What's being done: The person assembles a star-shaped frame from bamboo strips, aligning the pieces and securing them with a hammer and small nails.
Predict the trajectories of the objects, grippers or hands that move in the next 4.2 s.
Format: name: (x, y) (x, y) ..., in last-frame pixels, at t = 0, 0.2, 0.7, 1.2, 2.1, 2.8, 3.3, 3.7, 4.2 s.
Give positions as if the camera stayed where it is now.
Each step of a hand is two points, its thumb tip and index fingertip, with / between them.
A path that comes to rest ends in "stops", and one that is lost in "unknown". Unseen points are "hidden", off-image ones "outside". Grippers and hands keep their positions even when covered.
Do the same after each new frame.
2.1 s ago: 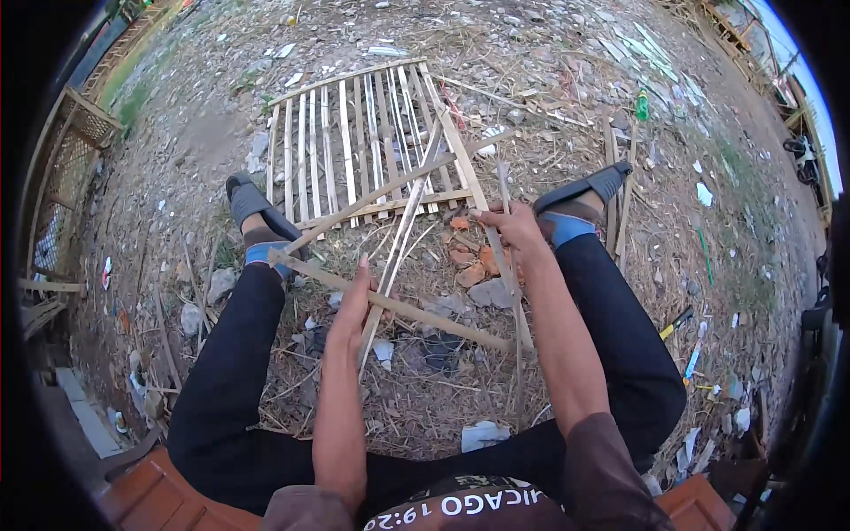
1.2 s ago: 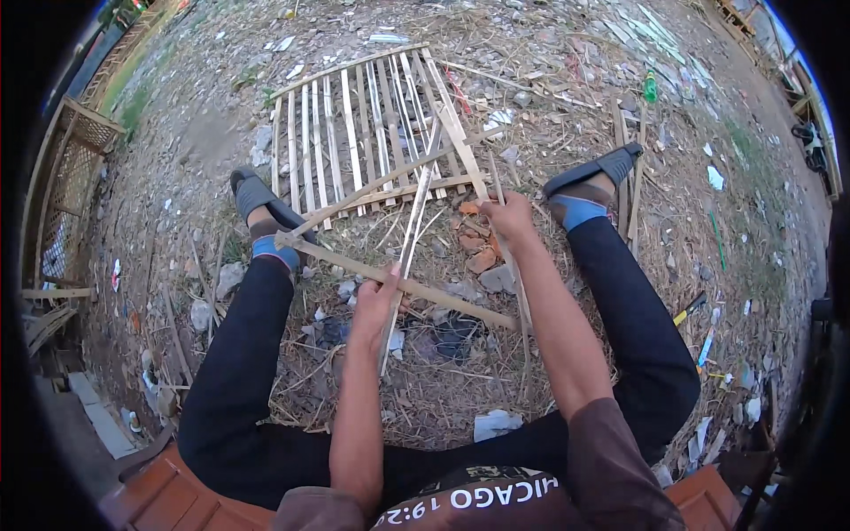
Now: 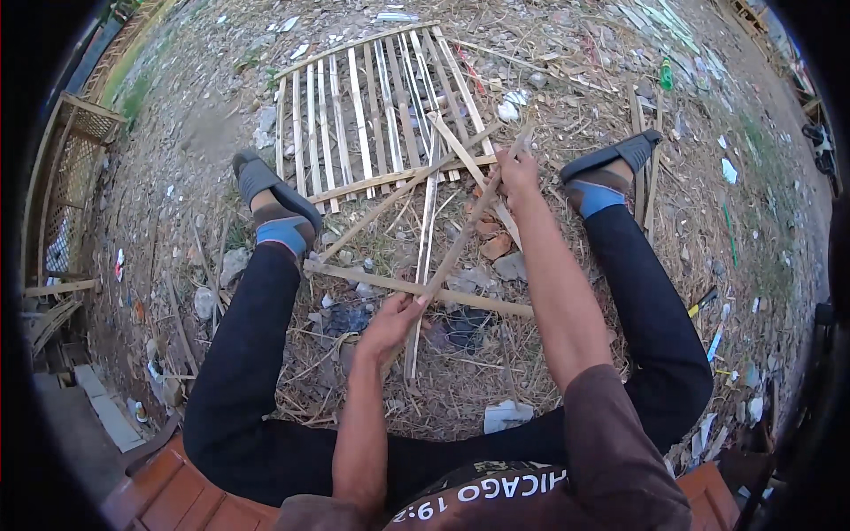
partly joined bamboo star frame: (432, 228) (436, 229) (442, 229) (434, 229) (441, 223) (437, 225) (437, 221) (441, 203) (487, 200)
single loose bamboo strip: (454, 252) (452, 245) (435, 280) (454, 245) (461, 234) (457, 246) (459, 230) (468, 199) (530, 186)
left hand: (426, 297)/(429, 297) (427, 296)/(430, 296) (417, 290)/(428, 294) (430, 305)/(429, 299) (429, 295)/(428, 298) (415, 321)/(426, 336) (413, 313)/(412, 334) (407, 304)/(409, 325) (422, 308)/(424, 324)
right hand: (499, 151)/(500, 153) (481, 160)/(479, 164) (453, 192)/(449, 201) (481, 157)/(490, 161) (471, 201)/(488, 173) (473, 201)/(489, 173) (472, 197)/(490, 169) (508, 155)/(520, 144) (597, 82)/(573, 78)

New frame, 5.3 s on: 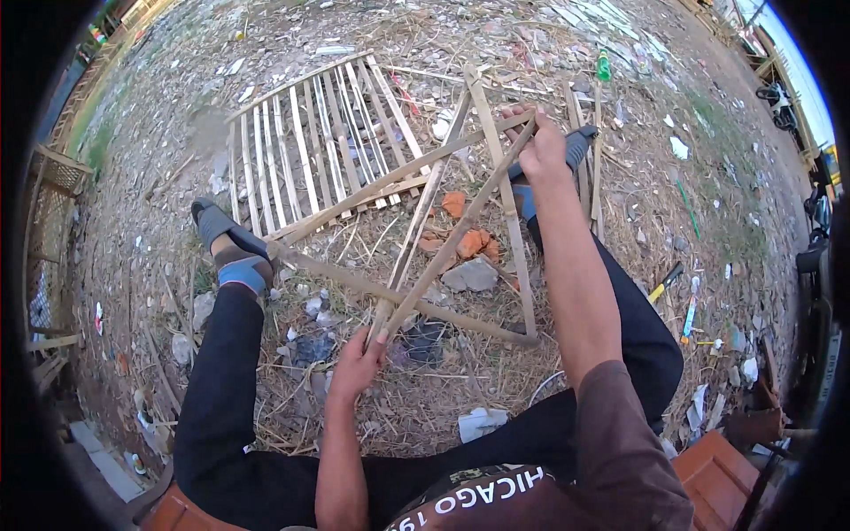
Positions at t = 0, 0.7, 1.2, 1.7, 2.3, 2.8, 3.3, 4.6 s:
partly joined bamboo star frame: (428, 231) (423, 250) (436, 182) (394, 152) (384, 152) (389, 149) (391, 151) (386, 165)
single loose bamboo strip: (460, 230) (449, 257) (475, 177) (452, 129) (441, 125) (448, 126) (449, 145) (455, 141)
left hand: (382, 335)/(382, 344) (386, 348)/(384, 342) (385, 300)/(378, 289) (399, 276)/(389, 263) (401, 279)/(389, 266) (403, 280)/(391, 269) stops
right hand: (542, 109)/(523, 108) (533, 140)/(516, 141) (568, 67)/(550, 66) outside outside outside outside (477, 35)/(474, 46)

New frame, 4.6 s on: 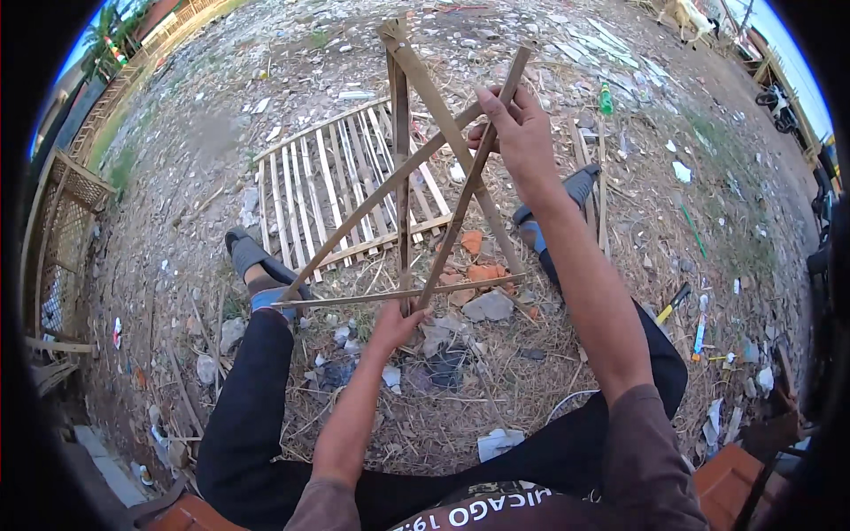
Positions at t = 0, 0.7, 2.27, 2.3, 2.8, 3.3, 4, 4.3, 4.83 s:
partly joined bamboo star frame: (412, 206) (411, 207) (412, 202) (413, 201) (392, 203) (399, 200) stops
single loose bamboo strip: (471, 183) (475, 183) (491, 193) (492, 196) (450, 192) (588, 236) (527, 171) (573, 205) (566, 231)
left hand: (428, 313)/(416, 307) (395, 279)/(390, 282) (360, 200)/(357, 189) (355, 201)/(351, 188) (406, 157)/(401, 126) (412, 146)/(414, 97) (415, 152)/(416, 100) (412, 152)/(410, 97) (401, 185)/(393, 99)
right hand: (487, 92)/(485, 101) (478, 107)/(482, 104) (483, 144)/(485, 141) (491, 142)/(491, 140) (433, 174)/(427, 162) (620, 167)/(594, 154) (518, 69)/(505, 85) (608, 109)/(588, 109) (599, 152)/(590, 156)

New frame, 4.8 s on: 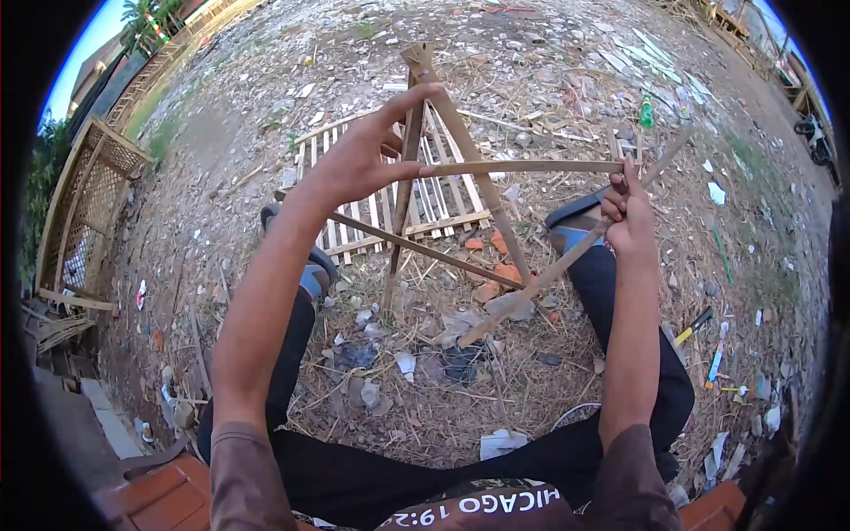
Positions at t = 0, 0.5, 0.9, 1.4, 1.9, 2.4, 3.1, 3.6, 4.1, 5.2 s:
partly joined bamboo star frame: (430, 195) (425, 197) (406, 177) (437, 266) (433, 291) (436, 301) stops
single loose bamboo strip: (591, 239) (578, 242) (578, 272) (508, 323) (491, 322) (486, 328) (492, 330) (488, 322) stops
left hand: (431, 177)/(429, 95) (415, 184)/(402, 148) (391, 147)/(380, 121) (414, 243)/(407, 225) (413, 276)/(410, 263) (412, 276)/(402, 273) (408, 277)/(411, 265) (412, 278)/(410, 276) (414, 276)/(406, 287) (378, 275)/(376, 285)
right hand: (630, 162)/(620, 166) (622, 157)/(611, 162) (616, 188)/(599, 188) (547, 242)/(527, 251) (503, 262)/(501, 269) (502, 273)/(504, 275) (509, 275)/(508, 276) (505, 268)/(504, 269) (499, 269)/(499, 270) (504, 270)/(507, 265)

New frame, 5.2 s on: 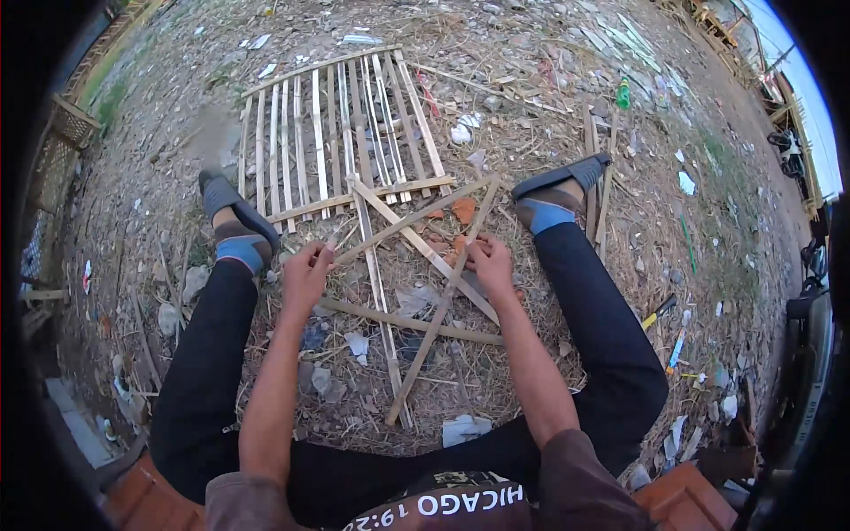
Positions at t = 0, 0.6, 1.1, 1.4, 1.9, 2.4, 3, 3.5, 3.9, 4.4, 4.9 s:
partly joined bamboo star frame: (398, 275) (397, 278) (398, 278) (397, 278) (397, 278) (397, 281) (399, 282) (398, 283) (396, 280) (390, 277) (385, 251)
single loose bamboo strip: (446, 299) (449, 301) (454, 302) (456, 301) (454, 307) (452, 308) (450, 302) (449, 309) (447, 315) (447, 309) (451, 279)
left hand: (331, 244)/(328, 256) (403, 411)/(384, 401) (409, 409)/(407, 406) (402, 406)/(411, 409) (404, 416)/(415, 415) (400, 411)/(414, 414) (422, 416)/(419, 415) (419, 420)/(421, 422) (415, 426)/(418, 427) (413, 427)/(414, 425) (411, 401)/(412, 398)
right hand: (470, 242)/(472, 237) (468, 245)/(476, 233) (472, 241)/(477, 231) (474, 238)/(477, 227) (476, 237)/(479, 225) (474, 235)/(476, 224) (468, 231)/(464, 225) (473, 237)/(472, 235) (462, 244)/(464, 249) (459, 249)/(457, 247) (466, 217)/(461, 216)

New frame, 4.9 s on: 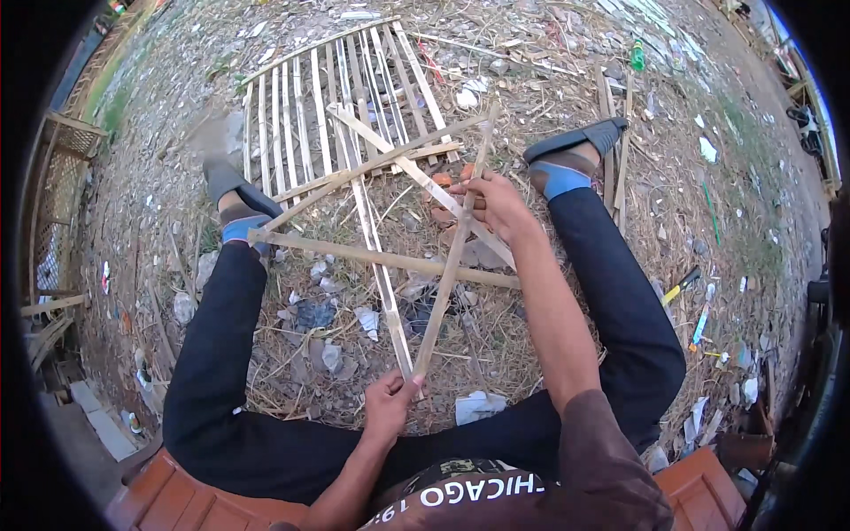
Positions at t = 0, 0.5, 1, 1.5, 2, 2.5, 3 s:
partly joined bamboo star frame: (385, 223) (397, 128) (416, 134) (404, 125) (417, 135) stops
single loose bamboo strip: (456, 248) (458, 152) (463, 144) (463, 127) (473, 146) (469, 158) (471, 161)
left hand: (418, 378)/(420, 375) (429, 259)/(433, 261) (450, 231)/(455, 234) (457, 201)/(463, 203) (471, 223)/(472, 225) (476, 238)/(465, 234) (476, 241)/(451, 238)
right hand: (469, 183)/(465, 182) (467, 101)/(476, 95) (525, 197)/(522, 180) (632, 375)/(633, 344) (582, 341)/(581, 324) (551, 329)/(550, 313) (535, 332)/(533, 315)

